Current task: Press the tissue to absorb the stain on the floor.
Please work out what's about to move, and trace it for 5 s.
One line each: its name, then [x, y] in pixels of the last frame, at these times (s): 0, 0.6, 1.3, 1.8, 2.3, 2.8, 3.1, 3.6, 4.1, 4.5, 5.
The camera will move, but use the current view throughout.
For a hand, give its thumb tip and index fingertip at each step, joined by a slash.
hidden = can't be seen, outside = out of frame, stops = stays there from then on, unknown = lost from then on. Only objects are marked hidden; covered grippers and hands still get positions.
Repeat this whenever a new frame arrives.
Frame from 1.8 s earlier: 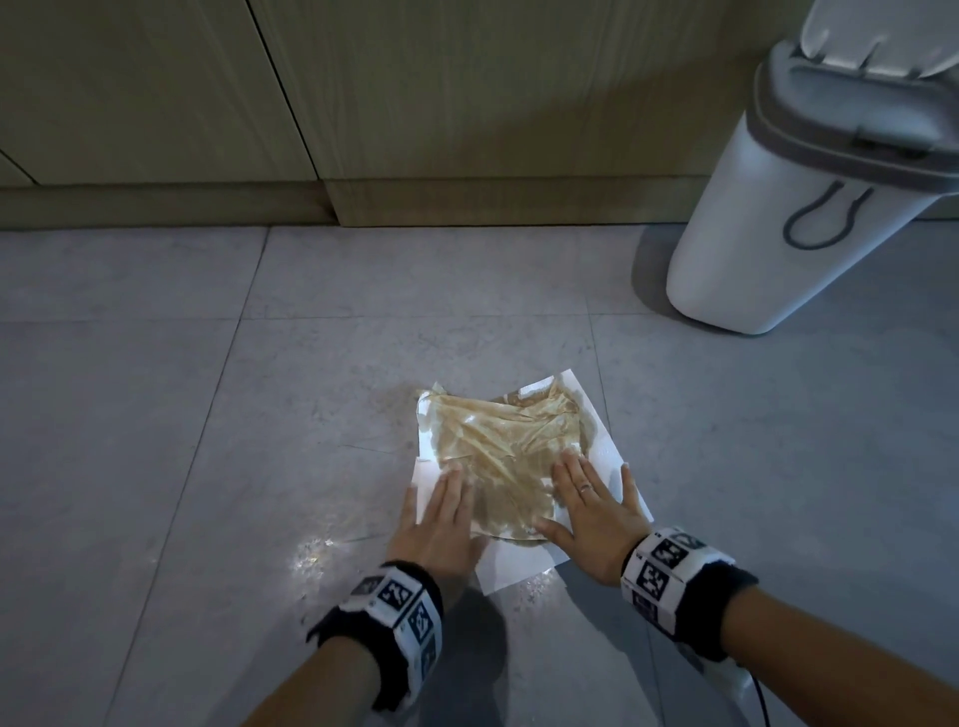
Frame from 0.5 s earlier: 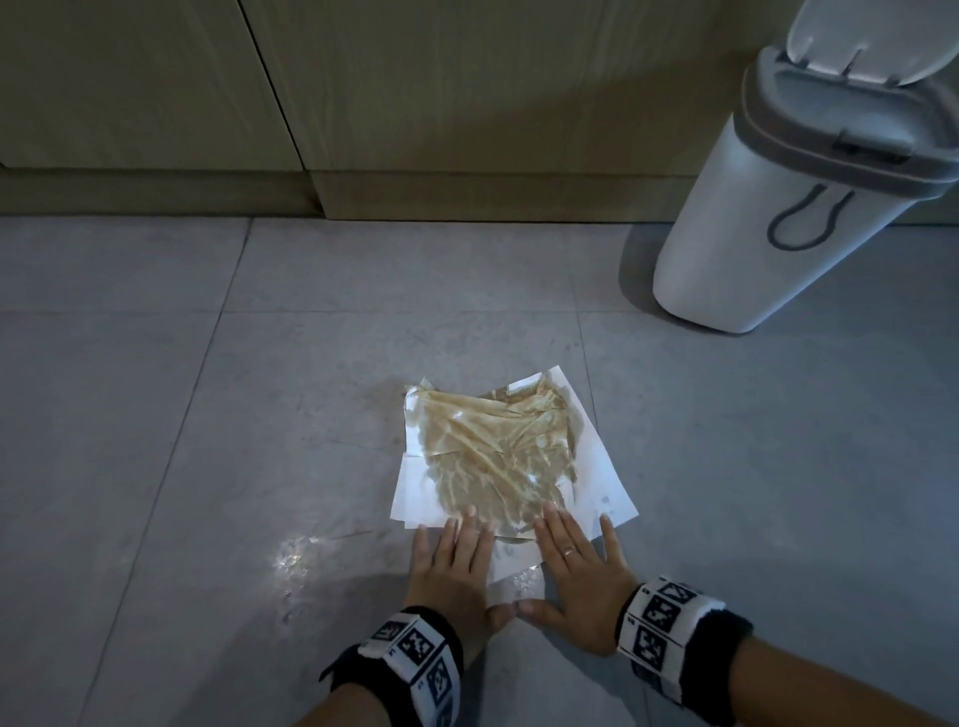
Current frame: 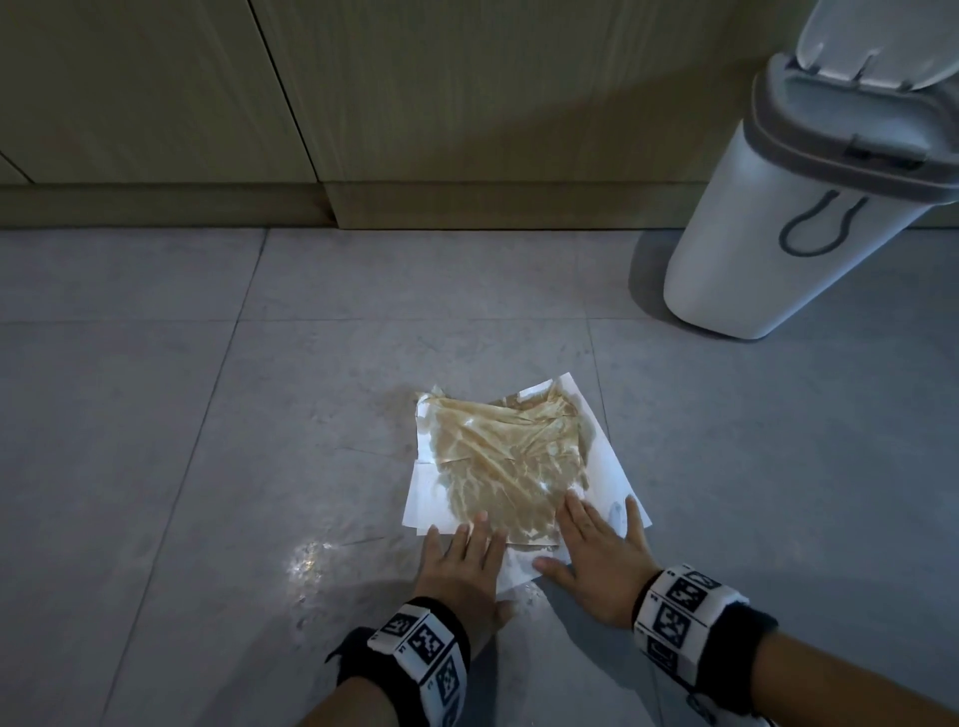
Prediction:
left hand: [512, 592]/[499, 521] [462, 519]/[455, 477] [467, 521]/[447, 487] [501, 574]/[447, 477] [503, 574]/[448, 476] [502, 573]/[447, 476] [502, 574]/[448, 478] [502, 574]/[447, 477] [482, 497]/[453, 482] [470, 438]/[450, 398] [453, 484]/[454, 440]
right hand: [538, 554]/[556, 500] [563, 516]/[597, 463] [534, 534]/[571, 472] [506, 637]/[524, 541] [504, 616]/[507, 525] [538, 542]/[573, 486] [557, 526]/[591, 468] [541, 487]/[571, 455] [514, 429]/[526, 392] [507, 434]/[531, 390] [537, 480]/[549, 407]

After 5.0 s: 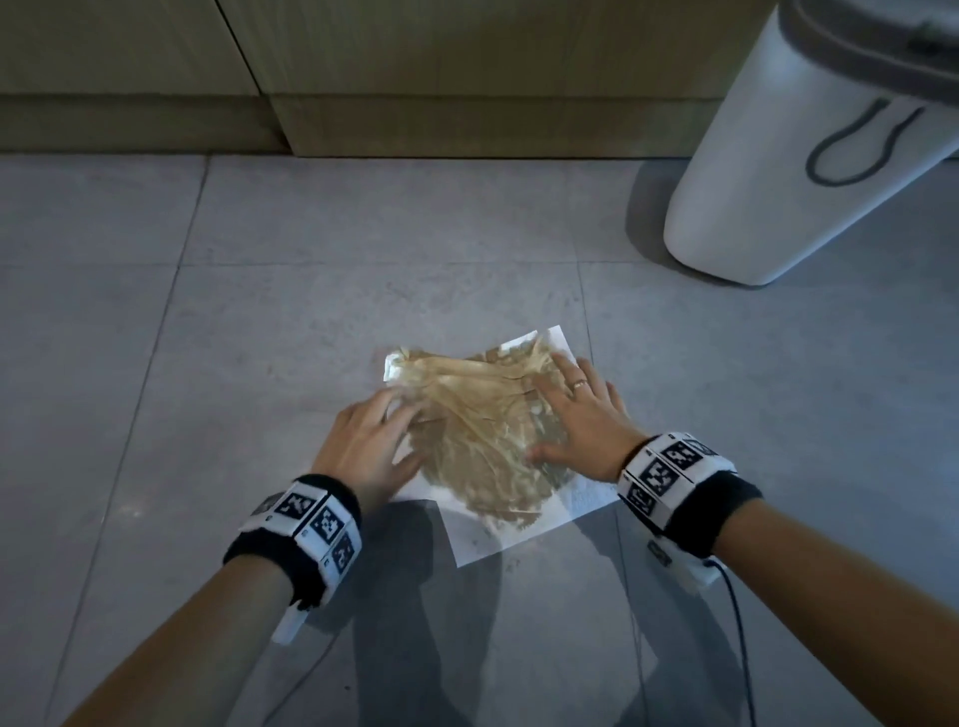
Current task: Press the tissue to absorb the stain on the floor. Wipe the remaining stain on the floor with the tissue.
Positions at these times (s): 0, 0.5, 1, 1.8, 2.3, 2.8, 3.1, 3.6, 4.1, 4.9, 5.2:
stained white tissue: [487, 438] [487, 438] [487, 438] [487, 438] [487, 438] [487, 438] [490, 433] [482, 419] [483, 406] [509, 383] [539, 377]
left hand: [426, 449]/[427, 400] [487, 548]/[480, 457] [491, 522]/[482, 452] [477, 489]/[476, 447] [468, 489]/[475, 446] [489, 534]/[472, 453] [469, 495]/[471, 462] [461, 468]/[457, 450] [442, 435]/[457, 416] [440, 342]/[457, 320] [534, 316]/[539, 311]
right hand: [518, 443]/[532, 363] [512, 535]/[514, 440] [524, 502]/[542, 387] [550, 518]/[534, 397] [548, 498]/[545, 391] [571, 536]/[569, 492] [582, 515]/[555, 491] [566, 458]/[553, 448] [565, 423]/[546, 417] [561, 337]/[549, 327] [545, 318]/[523, 299]

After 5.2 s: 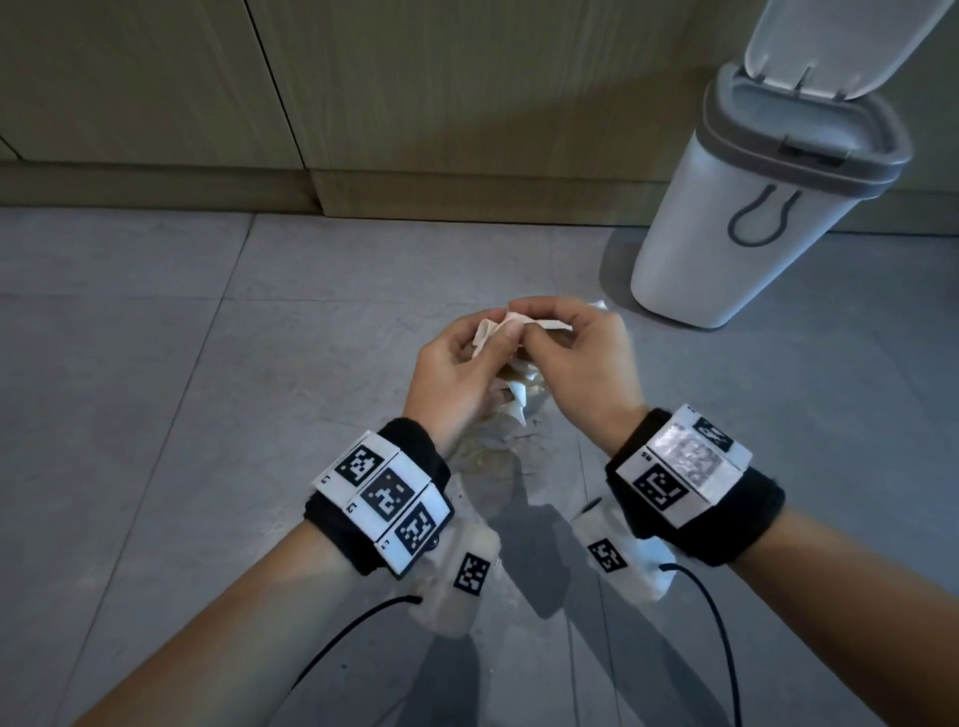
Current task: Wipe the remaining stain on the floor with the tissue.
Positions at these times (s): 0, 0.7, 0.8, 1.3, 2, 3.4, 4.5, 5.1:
stained white tissue: [512, 360] [449, 401] [453, 400] [485, 389] [470, 393] [502, 373] [524, 422] [509, 411]
left hand: [511, 321]/[516, 322] [395, 399]/[402, 381] [402, 395]/[414, 375] [457, 464]/[472, 408] [396, 471]/[340, 406] stops
right hand: [520, 324]/[503, 310] [551, 342]/[532, 341] [545, 350]/[529, 349] [471, 441]/[468, 398] [445, 430]/[462, 383] [499, 425]/[484, 401] [505, 477]/[494, 466] [532, 409]/[527, 387]

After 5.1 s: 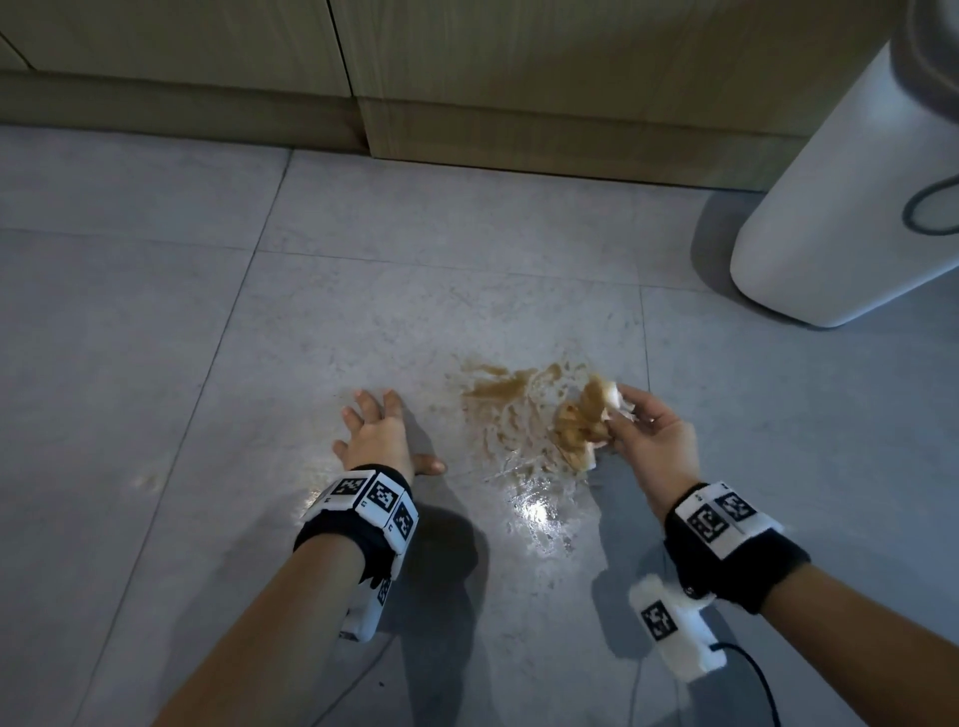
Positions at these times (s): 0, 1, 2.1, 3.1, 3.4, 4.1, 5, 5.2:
stained white tissue: [587, 421] [529, 481] [528, 370] [460, 392] [463, 402] [470, 385] [461, 385] [468, 416]
right hand: [607, 414]/[607, 390] [550, 515]/[531, 512] [557, 385]/[527, 365] [483, 399]/[454, 377] [479, 414]/[450, 398] [467, 416]/[471, 336] [473, 393]/[469, 368] [478, 424]/[479, 397]

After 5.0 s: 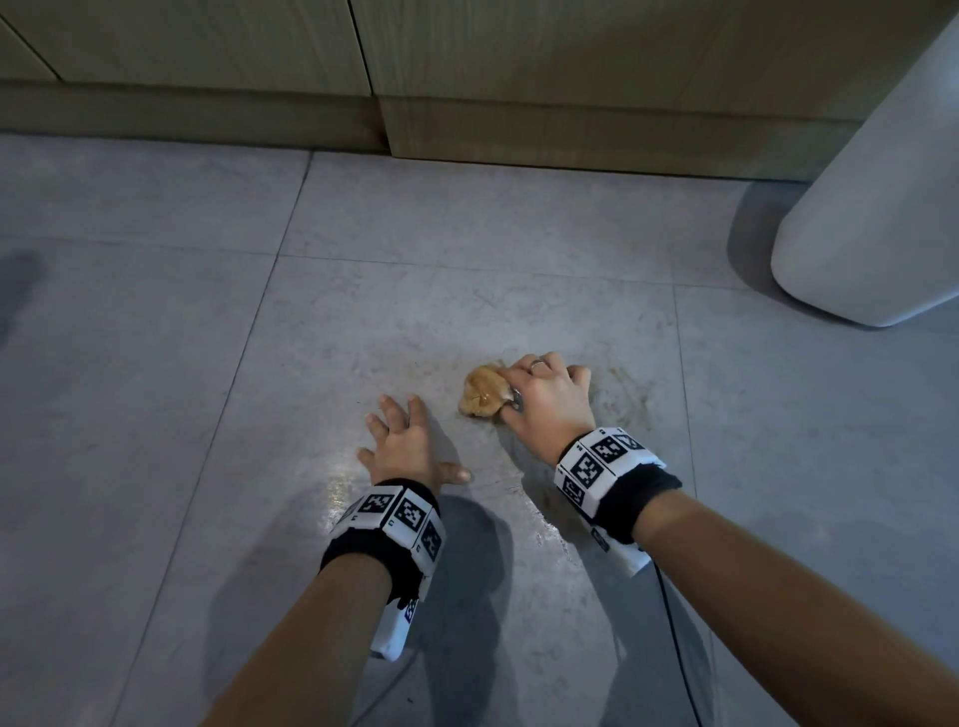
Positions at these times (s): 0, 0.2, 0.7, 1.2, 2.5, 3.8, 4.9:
stained white tissue: [487, 391] [495, 423] [465, 381] [522, 466] [586, 428] [613, 366] [550, 497]
right hand: [499, 399]/[494, 373] [505, 432]/[505, 403] [482, 390]/[477, 356] [530, 463]/[531, 444] [590, 438]/[588, 420] [627, 381]/[623, 363] [565, 534]/[570, 523]

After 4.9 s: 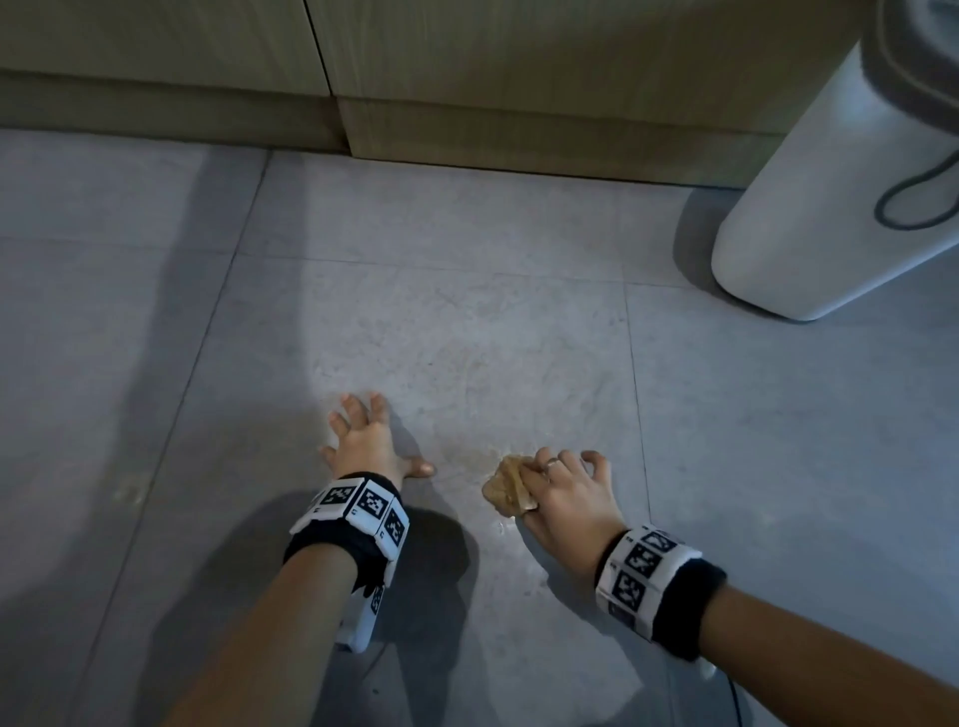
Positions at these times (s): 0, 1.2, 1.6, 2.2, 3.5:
stained white tissue: [511, 486] [513, 494] [556, 451] [527, 557] [519, 622]
right hand: [526, 520]/[530, 510] [526, 529]/[527, 523] [558, 465]/[577, 484] [543, 579]/[547, 577] [529, 654]/[549, 645]

